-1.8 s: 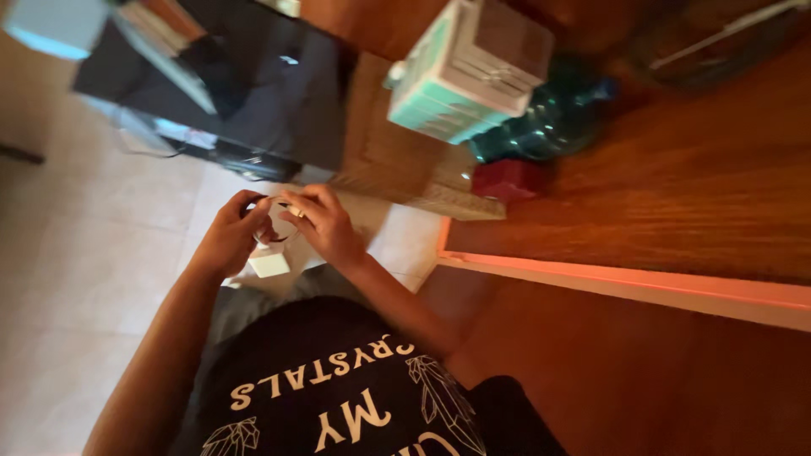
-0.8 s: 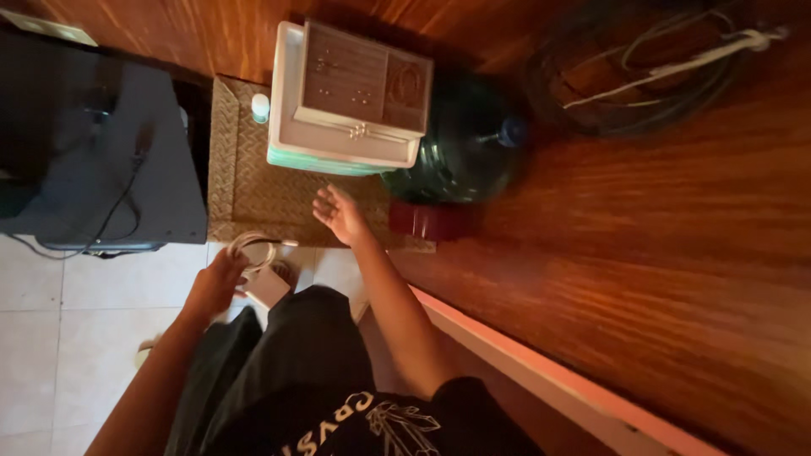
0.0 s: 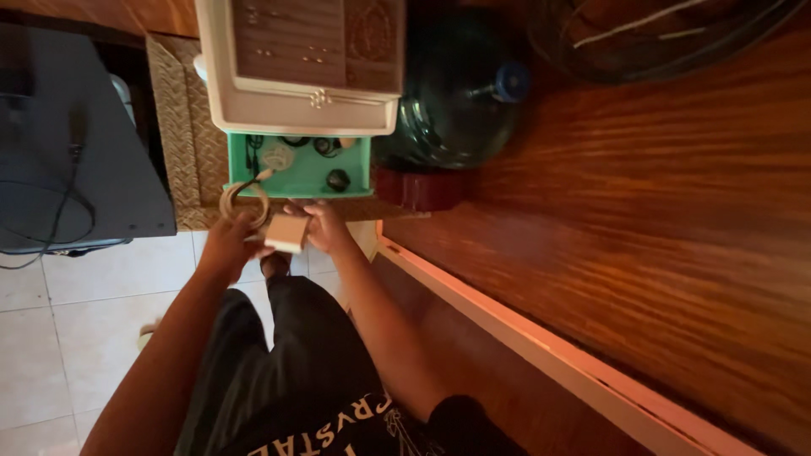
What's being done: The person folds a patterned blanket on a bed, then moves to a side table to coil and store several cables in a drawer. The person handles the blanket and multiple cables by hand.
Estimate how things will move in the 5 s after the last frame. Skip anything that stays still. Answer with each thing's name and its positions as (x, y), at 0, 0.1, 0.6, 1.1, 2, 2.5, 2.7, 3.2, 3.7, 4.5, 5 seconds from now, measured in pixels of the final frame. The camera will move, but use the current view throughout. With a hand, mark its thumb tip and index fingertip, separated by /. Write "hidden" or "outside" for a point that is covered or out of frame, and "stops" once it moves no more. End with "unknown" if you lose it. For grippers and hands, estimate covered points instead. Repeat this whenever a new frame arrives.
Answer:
white charger with coiled cable: (266, 220) (284, 211) (341, 175) (336, 182) (326, 224) stops
mint green plastic drawer: (299, 166) (326, 193) stops
black charger with cable: (18, 117) (18, 117) (18, 117) (18, 117) (18, 117) (18, 117) (18, 117) (18, 117) (18, 117) (81, 284) outside
left hand: (244, 214)/(256, 214) (264, 204)/(274, 207) (322, 175)/(329, 180) (314, 177)/(317, 187) (295, 172)/(293, 157) (158, 274)/(160, 266) (137, 301)/(135, 291) (64, 318)/(72, 307) (56, 302)/(66, 293) (147, 307)/(119, 273) outside
right hand: (307, 206)/(300, 192) (313, 197)/(298, 197) (342, 213)/(334, 208) (360, 208)/(352, 208) (335, 214)/(329, 212) (266, 242)/(258, 241) (222, 247)/(216, 248) (137, 239)/(125, 228) (161, 194)/(155, 185) (134, 247)/(110, 221) (57, 454)/(3, 403)

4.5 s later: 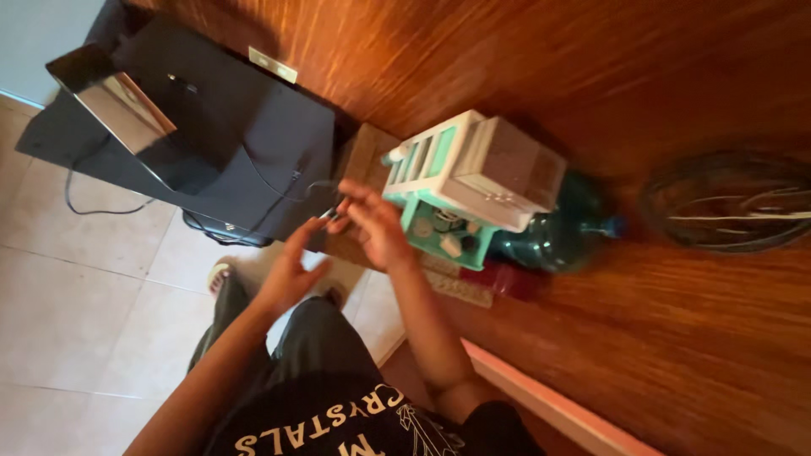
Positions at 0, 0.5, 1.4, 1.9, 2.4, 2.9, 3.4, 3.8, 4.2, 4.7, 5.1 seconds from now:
black charger with cable: (332, 215) (270, 388) (142, 434) (141, 432) (165, 441) (191, 424) (107, 375) (174, 415) (197, 412) (202, 399) (264, 341)
left hand: (327, 256)/(321, 225) (254, 352)/(270, 340) (113, 411)/(177, 367) outside/(79, 363) outside/(181, 373) (191, 414)/(239, 361) (200, 416)/(101, 339) (218, 381)/(208, 375) (176, 378)/(169, 407) (204, 364)/(198, 389) (250, 291)/(252, 311)
right hand: (355, 207)/(345, 186) (269, 331)/(256, 279) (167, 355)/(173, 346) (198, 402)/(194, 381) (207, 349)/(183, 343) (206, 361)/(216, 345) (230, 393)/(221, 376) (222, 356)/(232, 345) (212, 334)/(206, 328) (244, 347)/(211, 346) (299, 329)/(294, 295)

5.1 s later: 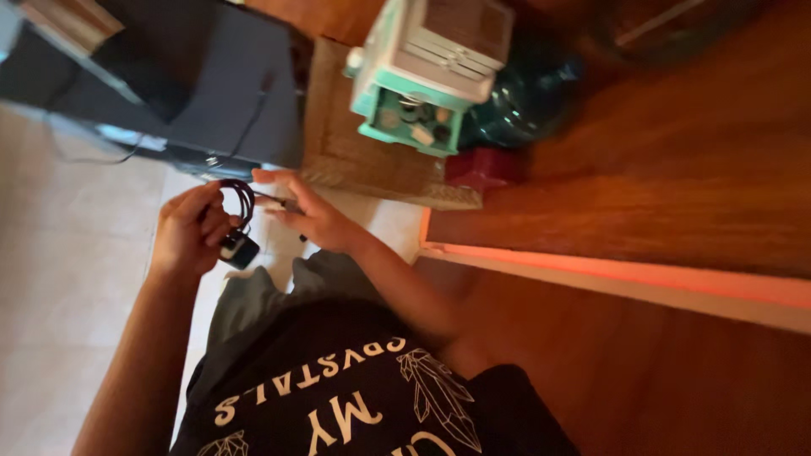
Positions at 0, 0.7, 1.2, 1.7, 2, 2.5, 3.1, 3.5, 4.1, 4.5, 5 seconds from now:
black charger with cable: (237, 228) (369, 191) (403, 151) (407, 145) (404, 147) hidden hidden hidden hidden hidden hidden
black power cord: (196, 167) (196, 167) (196, 167) (196, 167) (196, 167) (196, 167) (196, 167) (196, 167) (252, 204) (162, 209) (130, 207)
left hand: (212, 179)/(219, 200) (338, 160)/(350, 166) (330, 166)/(340, 171) (347, 182)/(353, 187) (340, 164)/(349, 167) (359, 145)/(358, 135) (251, 213)/(255, 207) (190, 254)/(192, 247) (172, 261)/(177, 253) (184, 236)/(159, 206) (79, 231)/(94, 235)
right hand: (271, 213)/(256, 176) (387, 197)/(381, 177) (402, 150)/(409, 139) (410, 148)/(424, 138) (413, 178)/(413, 177) (428, 161)/(422, 157) (353, 179)/(348, 175) (280, 210)/(278, 203) (282, 206)/(274, 189) (194, 210)/(178, 209) (136, 231)/(125, 207)

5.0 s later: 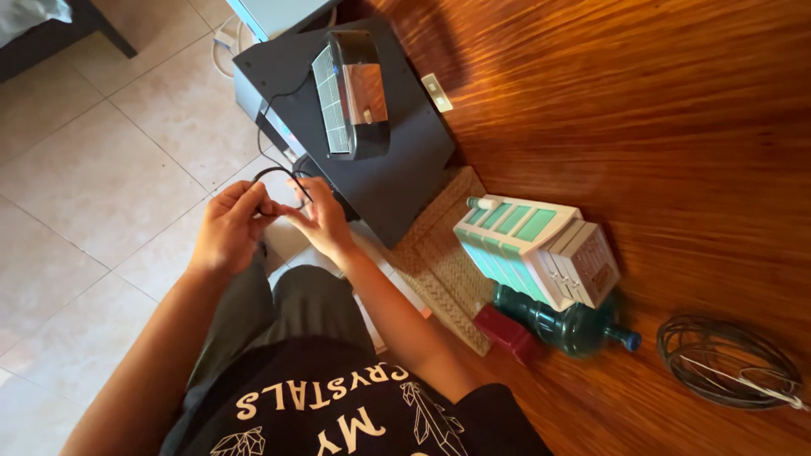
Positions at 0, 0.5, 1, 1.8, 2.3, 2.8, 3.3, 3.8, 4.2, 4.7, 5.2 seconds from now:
black appliance with shiny panel: (355, 96) (355, 96) (355, 96) (355, 96) (355, 96) (355, 115) (362, 114) (363, 113) (362, 115) (363, 105) (363, 104)
black power cord: (281, 177) (311, 203) (350, 190) (297, 136) (294, 100) (327, 87) (341, 118) (335, 136) (333, 136) (325, 143) (332, 146)
left hand: (256, 188)/(264, 199) (210, 181)/(227, 187) (304, 180)/(313, 177) (267, 174)/(266, 170) (275, 125)/(280, 104) (287, 126)/(283, 114) (276, 110)/(291, 98) (263, 130)/(270, 117) (274, 94)/(276, 76) (260, 110)/(257, 107) (266, 110)/(264, 104)
right hand: (283, 208)/(290, 183) (306, 189)/(302, 202) (350, 183)/(338, 192) (301, 175)/(291, 173) (304, 136)/(306, 127) (322, 129)/(342, 120) (343, 158)/(359, 151) (344, 159)/(364, 157) (348, 159)/(363, 158) stops

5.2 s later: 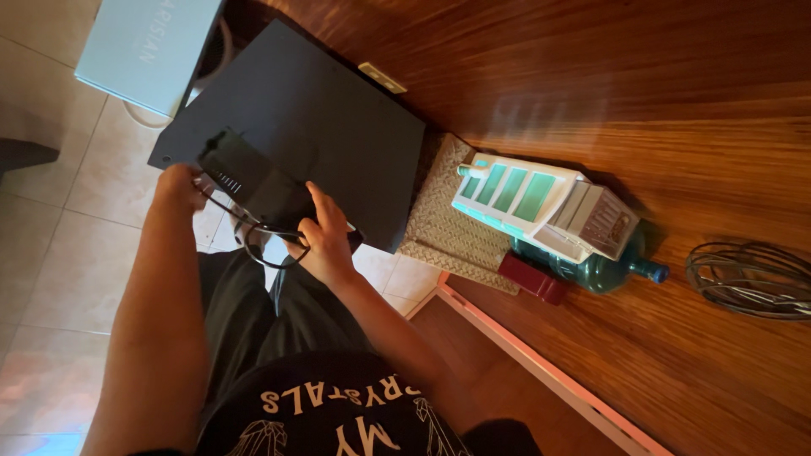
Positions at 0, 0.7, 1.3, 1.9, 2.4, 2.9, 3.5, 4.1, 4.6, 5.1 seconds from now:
black appliance with shiny panel: (272, 190) (301, 200) (303, 203) (303, 213) (303, 213) (303, 213) (303, 213) (301, 204) (310, 195) (304, 196)
black power cord: (266, 238) (193, 188) (168, 165) (320, 141) (282, 145) (427, 131) (324, 192) (288, 173) (295, 165) (297, 190)
left hand: (200, 172)/(196, 165) (155, 133)/(140, 92) (135, 137)/(121, 88) (236, 161)/(237, 153) (279, 126)/(293, 114) (298, 150)/(315, 151) (316, 168)/(321, 162) (298, 182)/(340, 166) (300, 196)/(307, 167) (286, 223)/(302, 171)
right hand: (286, 238)/(305, 237) (300, 223)/(304, 215) (289, 215)/(303, 203) (337, 150)/(358, 164) (311, 156)/(306, 130) (389, 147)/(367, 153) (327, 183)/(341, 191) (302, 185)/(307, 176) (324, 193)/(325, 178) (318, 189)/(316, 172)

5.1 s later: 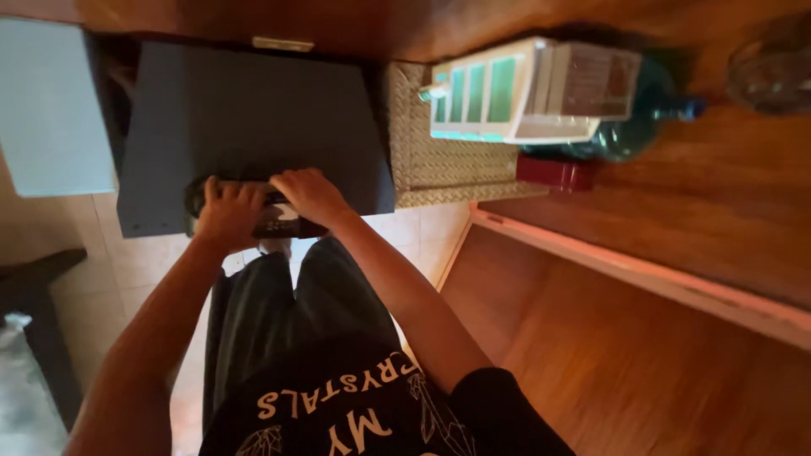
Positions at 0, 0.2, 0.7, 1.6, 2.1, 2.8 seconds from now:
black appliance with shiny panel: (264, 210) (266, 209) (366, 197) (441, 149) (450, 150) (449, 147)
black power cord: (264, 206) (266, 210) (362, 201) (433, 154) (441, 146) (432, 145)
left hand: (266, 242)/(261, 186) (256, 234)/(253, 190) (349, 217)/(350, 183) (426, 168)/(422, 128) (421, 165)/(419, 143) (419, 169)/(407, 134)
right hand: (284, 198)/(274, 182) (283, 222)/(276, 185) (382, 214)/(377, 178) (446, 158)/(445, 131) (460, 159)/(479, 130) (457, 162)/(489, 132)

